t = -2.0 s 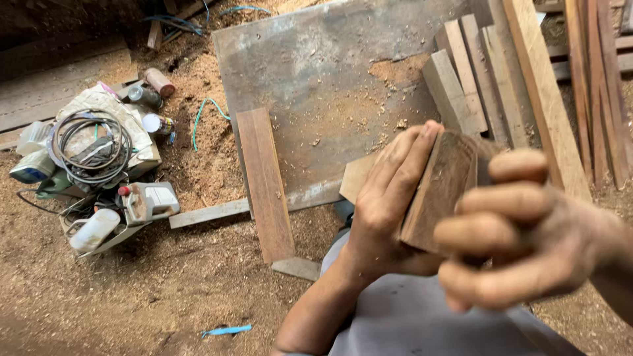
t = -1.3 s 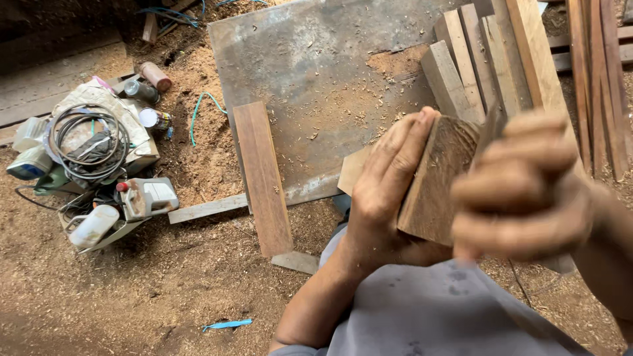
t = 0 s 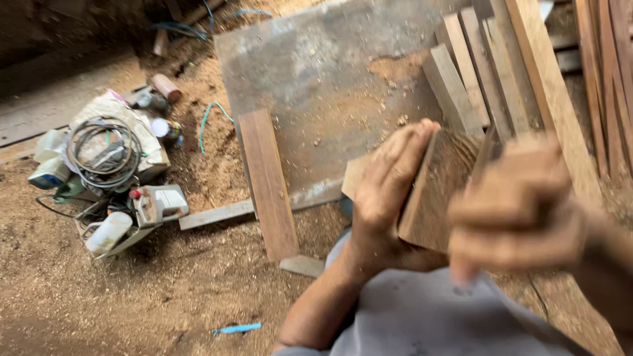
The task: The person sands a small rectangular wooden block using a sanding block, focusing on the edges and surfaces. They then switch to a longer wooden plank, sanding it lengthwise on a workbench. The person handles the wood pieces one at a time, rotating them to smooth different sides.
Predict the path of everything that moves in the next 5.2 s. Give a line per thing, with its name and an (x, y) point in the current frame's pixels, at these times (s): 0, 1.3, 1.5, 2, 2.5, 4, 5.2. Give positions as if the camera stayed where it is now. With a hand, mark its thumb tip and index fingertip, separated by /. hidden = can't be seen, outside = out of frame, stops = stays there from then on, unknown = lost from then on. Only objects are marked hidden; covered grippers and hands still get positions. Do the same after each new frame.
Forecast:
brown wooden block: (438, 190) (453, 191) (455, 199) (454, 191) (460, 189) (439, 187) (453, 204)
dark folded sandpaper: (484, 163) (496, 150) (495, 178) (513, 147) (494, 248) hidden hidden
left hand: (469, 235)/(415, 136) (481, 231)/(432, 138) (482, 239)/(443, 138) (472, 224)/(435, 141) (483, 228)/(441, 135) (484, 216)/(435, 125) (485, 224)/(439, 131)
right hand: (435, 310)/(443, 273) (464, 272)/(478, 243) (470, 284)/(490, 260) (479, 226)/(476, 210) (465, 291)/(480, 258) (453, 225)/(466, 201) (440, 198)/(470, 176)

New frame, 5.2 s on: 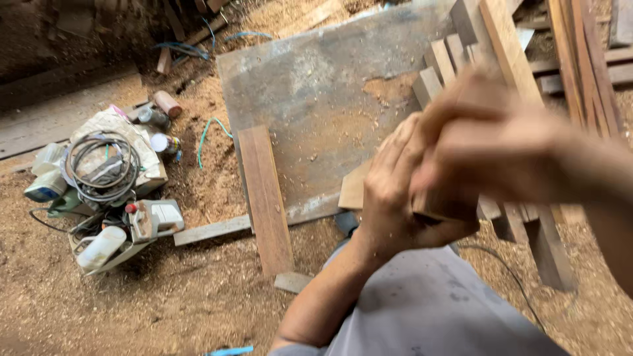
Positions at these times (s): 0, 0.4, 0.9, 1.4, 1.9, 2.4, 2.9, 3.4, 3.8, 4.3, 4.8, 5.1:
brown wooden block: (440, 198) (440, 198) (440, 197) (428, 183) (428, 183) (435, 190) (434, 177) (454, 184) (462, 173) (473, 160) (472, 138) (480, 179)
dark folded sandpaper: hidden hidden hidden (440, 149) hidden hidden hidden (486, 122) (471, 148) (488, 118) (473, 191) (504, 117)
left hand: (472, 217)/(424, 131) (471, 216)/(425, 130) (471, 227)/(422, 140) (451, 205)/(417, 134) (461, 219)/(421, 140) (463, 224)/(412, 139) (462, 216)/(411, 132) (493, 190)/(430, 120) (498, 169)/(436, 105) (507, 169)/(438, 93) (464, 152)/(435, 111) (515, 189)/(458, 118)
right hand: (425, 188)/(451, 167) (422, 248)/(443, 223) (425, 195)/(442, 176) (428, 259)/(448, 231) (439, 257)/(452, 241) (448, 219)/(441, 201) (448, 282)/(457, 256) (517, 207)/(460, 160) (522, 199)/(451, 168) (484, 157)/(455, 144) (498, 240)/(461, 213) (532, 192)/(468, 148)

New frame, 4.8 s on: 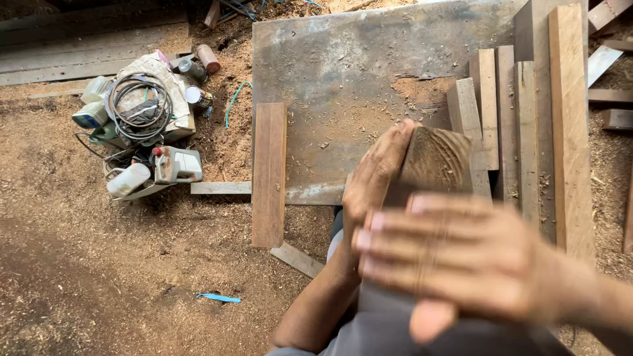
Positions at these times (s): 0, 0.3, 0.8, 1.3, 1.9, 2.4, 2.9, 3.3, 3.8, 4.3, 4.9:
brown wooden block: (433, 173) (422, 219) (417, 203) (440, 211) (451, 215) (454, 228) (456, 224) (445, 234) (449, 182) (416, 234) (426, 208)
dark folded sandpaper: (401, 232) (442, 166) (452, 166) (505, 139) (476, 234) (478, 194) (480, 155) (472, 164) (459, 177) (445, 193) (449, 135)
left hand: (424, 185)/(400, 136) (458, 238)/(414, 151) (453, 237)/(411, 145) (463, 246)/(424, 155) (467, 261)/(430, 167) (468, 264)/(440, 173) (475, 261)/(439, 165) (480, 259)/(444, 170) (446, 225)/(425, 162) (447, 240)/(415, 150) (448, 242)/(413, 146)
right hand: (407, 288)/(381, 251) (444, 253)/(401, 189) (431, 290)/(432, 237) (447, 270)/(448, 229) (439, 346)/(447, 315) (438, 201)/(464, 176) (431, 172)/(472, 156) (409, 217)/(449, 210) (403, 316)/(420, 279) (422, 267)/(449, 208) (451, 180)/(441, 162)

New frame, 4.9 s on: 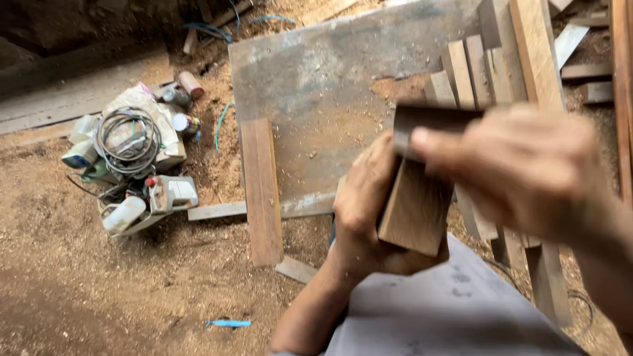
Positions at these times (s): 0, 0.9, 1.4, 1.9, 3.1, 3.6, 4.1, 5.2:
brown wooden block: (417, 201) (437, 203) (439, 199) (421, 197) (353, 220) (342, 229) (348, 225) (318, 240)
dark folded sandpaper: (430, 129) (447, 147) (482, 157) (427, 191) (356, 187) hidden hidden (334, 172)
left hand: (443, 232)/(398, 142) (462, 226)/(423, 142) (458, 239)/(416, 143) (443, 222)/(396, 131) (381, 220)/(350, 159) (375, 255)/(326, 165) (372, 262)/(323, 166) (361, 248)/(331, 174)
right hand: (438, 172)/(426, 154) (468, 177)/(447, 155) (481, 184)/(484, 161) (434, 212)/(443, 193) (355, 218)/(335, 189) (324, 244)/(336, 203) (318, 218)/(343, 183) (290, 257)/(297, 221)

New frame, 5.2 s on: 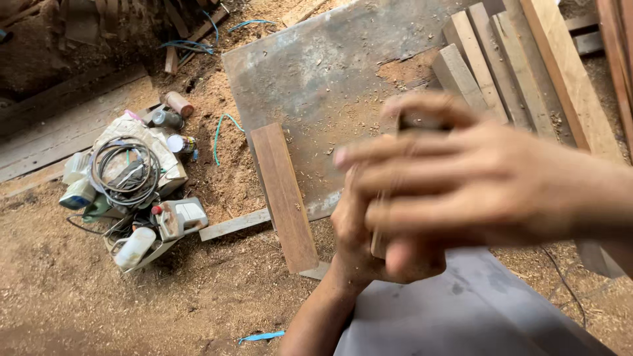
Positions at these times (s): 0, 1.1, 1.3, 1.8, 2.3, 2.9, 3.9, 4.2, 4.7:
brown wooden block: (386, 232) (396, 222) (397, 188) (422, 202) (415, 179) (424, 211) (414, 205) (429, 200) (409, 183)
dark folded sandpaper: (420, 148) (418, 186) (435, 183) (453, 183) (453, 191) (459, 132) (452, 179) (469, 155) (449, 152)
left hand: (433, 232)/(389, 158) (441, 210)/(395, 136) (441, 205)/(379, 126) (468, 235)/(409, 144) (447, 215)/(394, 141) (452, 215)/(396, 138) (449, 228)/(391, 138) (457, 231)/(403, 141) (463, 243)/(387, 124)
right hand: (391, 252)/(380, 212) (410, 238)/(370, 182) (411, 234)/(400, 178) (443, 230)/(412, 204) (445, 269)/(411, 236) (439, 214)/(407, 198) (444, 230)/(454, 184) (460, 208)/(449, 118) (428, 189)/(418, 122)

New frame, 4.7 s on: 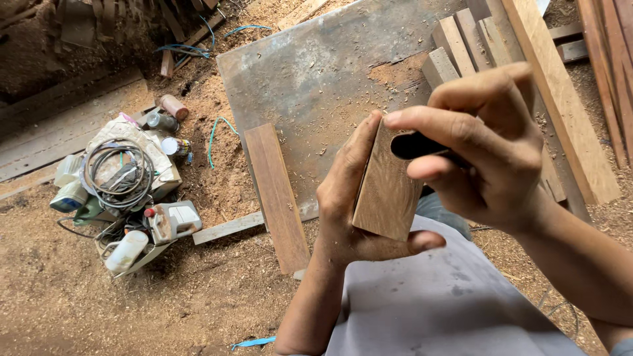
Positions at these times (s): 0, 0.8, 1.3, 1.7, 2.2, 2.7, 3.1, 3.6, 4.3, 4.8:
brown wooden block: (391, 180) (398, 168) (402, 163) (404, 174) (410, 219) (407, 208) (416, 206) (373, 176) (392, 197) (386, 198)
dark folded sandpaper: (425, 148) (445, 197) (474, 166) (500, 139) (441, 174) (428, 154) (454, 148) (456, 132) (456, 108) (453, 167)
left hand: (442, 238)/(368, 123) (434, 250)/(364, 126) (421, 222)/(363, 112) (436, 239)/(369, 126) (434, 284)/(391, 167) (444, 285)/(372, 157) (451, 268)/(385, 145) (408, 209)/(362, 148) (415, 222)/(375, 163) (416, 220)/(379, 165)
right hand: (404, 184)/(396, 120) (442, 215)/(412, 137) (436, 175)/(402, 125) (532, 190)/(465, 132) (450, 223)/(407, 145) (425, 182)/(423, 126) (461, 178)/(452, 136) (448, 205)/(428, 190) (460, 186)/(438, 176) (441, 234)/(428, 232)

